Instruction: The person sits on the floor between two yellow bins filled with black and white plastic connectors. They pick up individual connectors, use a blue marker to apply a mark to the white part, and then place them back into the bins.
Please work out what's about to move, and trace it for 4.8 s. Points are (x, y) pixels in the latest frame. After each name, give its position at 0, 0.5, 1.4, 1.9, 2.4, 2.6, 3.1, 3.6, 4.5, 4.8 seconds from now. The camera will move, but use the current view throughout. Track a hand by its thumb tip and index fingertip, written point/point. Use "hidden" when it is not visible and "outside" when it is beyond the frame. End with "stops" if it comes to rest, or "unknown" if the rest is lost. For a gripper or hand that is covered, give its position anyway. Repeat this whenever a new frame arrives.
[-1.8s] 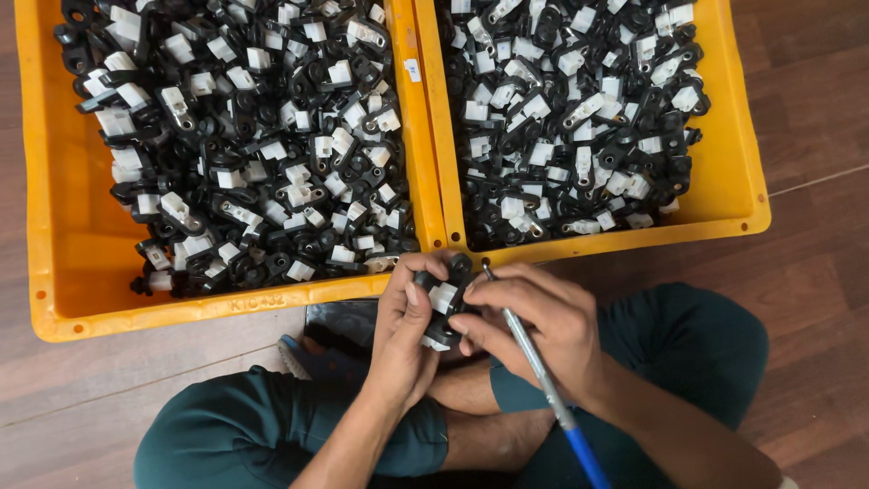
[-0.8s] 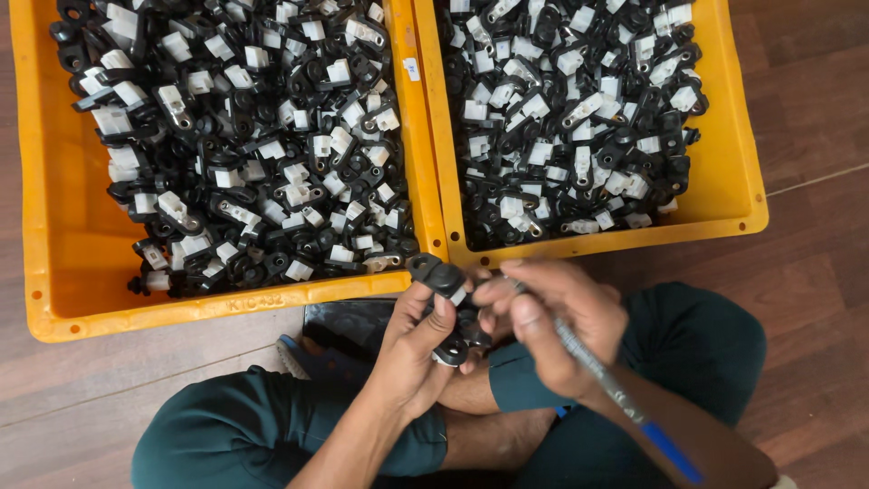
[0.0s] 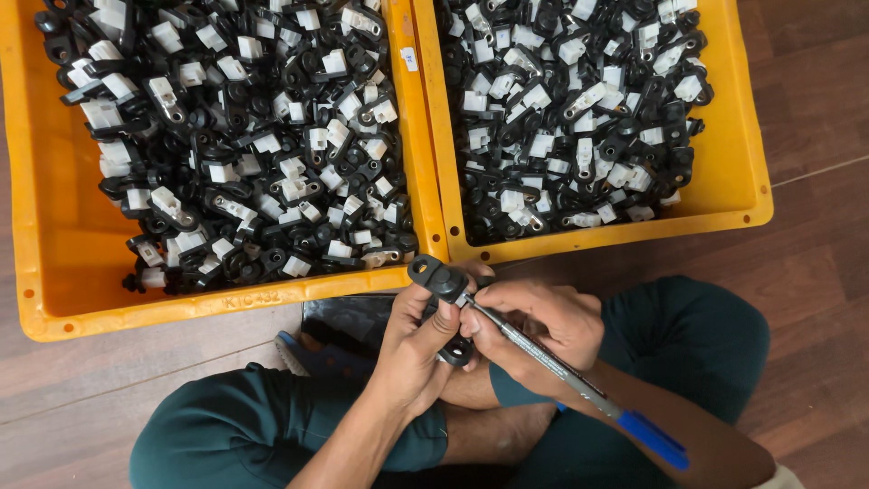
blue-capped marker pen: (573, 380) (597, 371) (576, 373) (587, 371) (596, 340) (705, 270) (578, 336) (636, 313) (592, 383) (580, 384)
bunch of black and white connectors: (454, 340) (459, 339) (443, 351) (448, 349) (457, 340) (451, 319) (441, 330) (441, 335) (451, 341) (452, 344)
black and white connector: (441, 280) (441, 279) (450, 292) (460, 295) (486, 271) (617, 161) (613, 134) stops
black and white connector: hidden hidden hidden hidden hidden hidden (465, 294) (499, 276) (429, 278) (437, 280)
left hand: (450, 298)/(474, 285) (442, 298)/(468, 292) (422, 267)/(466, 294) (435, 273)/(481, 296) (427, 281)/(480, 300) (418, 269)/(464, 276) (427, 276)/(450, 242) (438, 272)/(466, 274) (438, 296)/(463, 280) (448, 300)/(467, 291)
right hand: (474, 313)/(484, 289) (507, 301)/(509, 275) (496, 299)/(504, 273) (483, 305)/(487, 285) (500, 278)/(500, 241) (649, 171)/(689, 131) (489, 325)/(477, 277) (523, 263)/(517, 240) (484, 314)/(484, 292) (471, 315)/(477, 293)

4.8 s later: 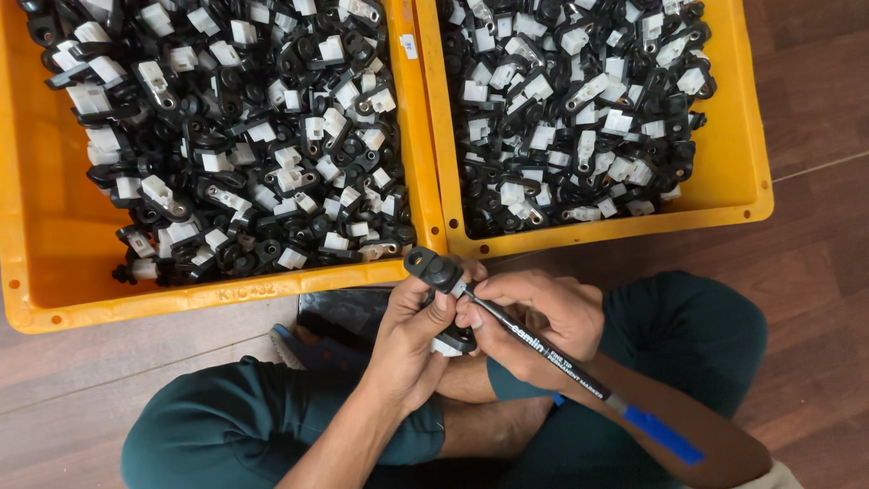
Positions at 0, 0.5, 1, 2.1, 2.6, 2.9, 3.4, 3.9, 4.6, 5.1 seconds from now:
blue-capped marker pen: (582, 378) (583, 367) (575, 345) (574, 375) (616, 366) (606, 313) (567, 337) (596, 314) (608, 341) (575, 379)
bunch of black and white connectors: (452, 337) (453, 337) (453, 344) (446, 348) (449, 347) (448, 333) (442, 340) (444, 319) stops
black and white connector: (437, 272) (437, 273) (449, 277) (455, 289) (459, 291) (523, 213) (512, 118) stops
black and white connector: hidden hidden hidden hidden hidden hidden (450, 302) (490, 258) (437, 268) (438, 273)
left hand: (449, 293)/(467, 284) (451, 294)/(466, 286) (447, 294)/(476, 282) (436, 267)/(475, 294) (441, 268)/(474, 307) (422, 264)/(481, 275) (402, 264)/(458, 236) (448, 277)/(463, 266) (445, 286)/(461, 283) (446, 292)/(463, 285)
right hand: (472, 308)/(478, 285) (471, 313)/(478, 287) (473, 317)/(492, 268) (481, 307)/(483, 285) (525, 263)/(515, 242) (516, 230)/(533, 183) (478, 314)/(459, 274) (505, 267)/(512, 237) (520, 285)/(502, 253) (469, 308)/(482, 285)

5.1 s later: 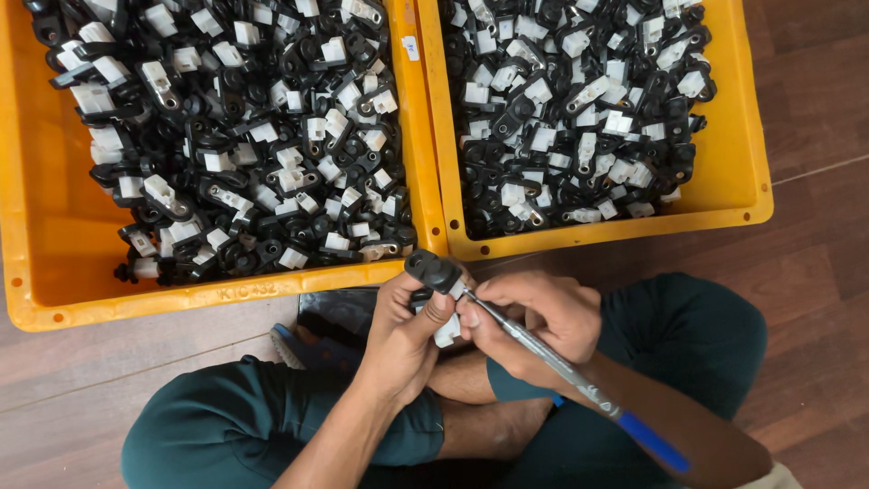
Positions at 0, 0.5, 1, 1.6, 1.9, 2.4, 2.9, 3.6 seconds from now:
blue-capped marker pen: (574, 380) (576, 376) (598, 368) (599, 361) (595, 380) (577, 378) (615, 358) (594, 342)
bunch of black and white connectors: (445, 325) (445, 326) (449, 325) (445, 351) (437, 343) (435, 341) (443, 347) (451, 315)
black and white connector: (439, 274) (439, 276) (439, 276) (470, 327) (446, 298) (450, 298) (463, 305) hidden
left hand: (447, 293)/(462, 287) (449, 297)/(462, 290) (449, 296)/(465, 292) (440, 290)/(488, 317) (430, 273)/(466, 307) (432, 272)/(466, 299) (446, 281)/(476, 316) (397, 256)/(462, 254)
right hand: (469, 309)/(483, 287) (469, 306)/(479, 282) (498, 298)/(506, 274) (485, 310)/(468, 272) (509, 302)/(502, 270) (479, 311)/(488, 292) (531, 276)/(537, 249) (493, 289)/(495, 243)

